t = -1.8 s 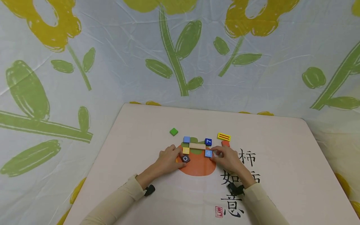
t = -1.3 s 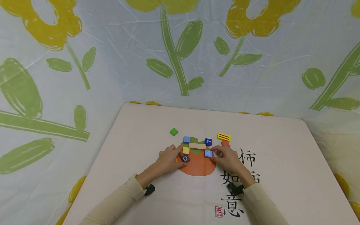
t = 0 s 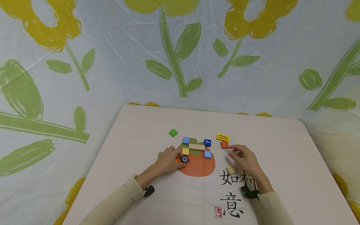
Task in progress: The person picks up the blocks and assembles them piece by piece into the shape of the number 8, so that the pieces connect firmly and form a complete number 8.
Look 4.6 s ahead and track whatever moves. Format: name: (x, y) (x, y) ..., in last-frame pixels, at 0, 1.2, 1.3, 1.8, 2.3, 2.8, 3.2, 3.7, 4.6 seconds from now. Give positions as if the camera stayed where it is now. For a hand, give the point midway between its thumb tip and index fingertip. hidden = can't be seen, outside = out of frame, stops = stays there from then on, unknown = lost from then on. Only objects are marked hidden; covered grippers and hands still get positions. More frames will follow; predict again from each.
plain wooden square block: (231, 170) (231, 170) (230, 170) (225, 165) (211, 164) (209, 164) stops
right hand: (230, 152) (234, 171) (234, 171) (227, 167) (215, 166) (212, 166) stops

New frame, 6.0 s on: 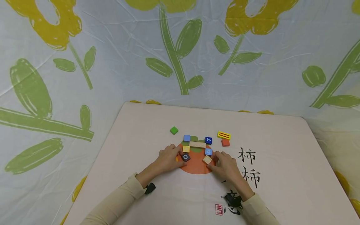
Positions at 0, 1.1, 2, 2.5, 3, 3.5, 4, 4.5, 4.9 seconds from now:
orange rectangular block: hidden (171, 162) (171, 161) (171, 161) (171, 161) (180, 160) (193, 163) (196, 163) (197, 163)
left hand: (184, 162) (171, 163) (169, 165) (169, 165) (170, 164) (178, 163) (191, 165) (195, 165) (195, 164)

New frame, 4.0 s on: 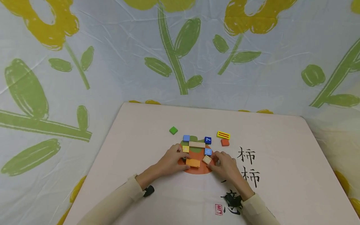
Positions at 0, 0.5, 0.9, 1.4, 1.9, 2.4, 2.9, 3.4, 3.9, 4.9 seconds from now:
right hand: (211, 163) (211, 163) (211, 163) (211, 163) (211, 163) (211, 163) (211, 163) (222, 151) (229, 141) (228, 145)

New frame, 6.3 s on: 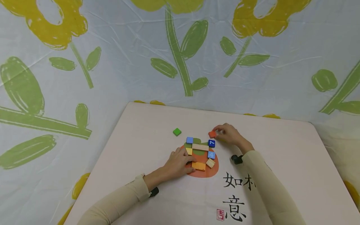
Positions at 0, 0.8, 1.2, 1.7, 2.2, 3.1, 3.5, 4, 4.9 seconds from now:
left hand: (197, 167) (197, 167) (197, 167) (197, 167) (197, 167) (191, 155) (181, 140) (178, 133) (177, 134)

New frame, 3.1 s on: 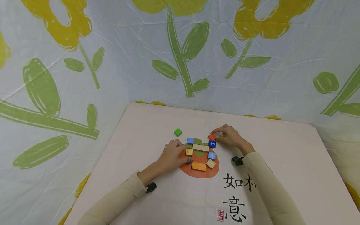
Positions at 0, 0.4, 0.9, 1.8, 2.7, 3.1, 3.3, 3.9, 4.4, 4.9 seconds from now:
green square block: (178, 133) (178, 133) (178, 133) (178, 133) (186, 132) (190, 133) stops
left hand: (192, 156) (182, 141) (179, 134) (178, 135) (187, 133) (190, 134) stops

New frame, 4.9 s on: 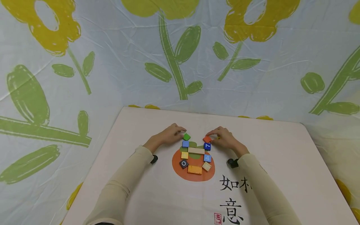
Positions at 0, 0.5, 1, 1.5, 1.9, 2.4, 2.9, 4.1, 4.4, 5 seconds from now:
yellow block with red stripes: hidden hidden hidden (221, 142) (221, 142) (221, 142) (223, 142) (223, 142) (222, 141) (215, 135)
right hand: (210, 140) (210, 140) (210, 139) (215, 135) (223, 134) (228, 137) (228, 141) (228, 143) (227, 142) (219, 136)

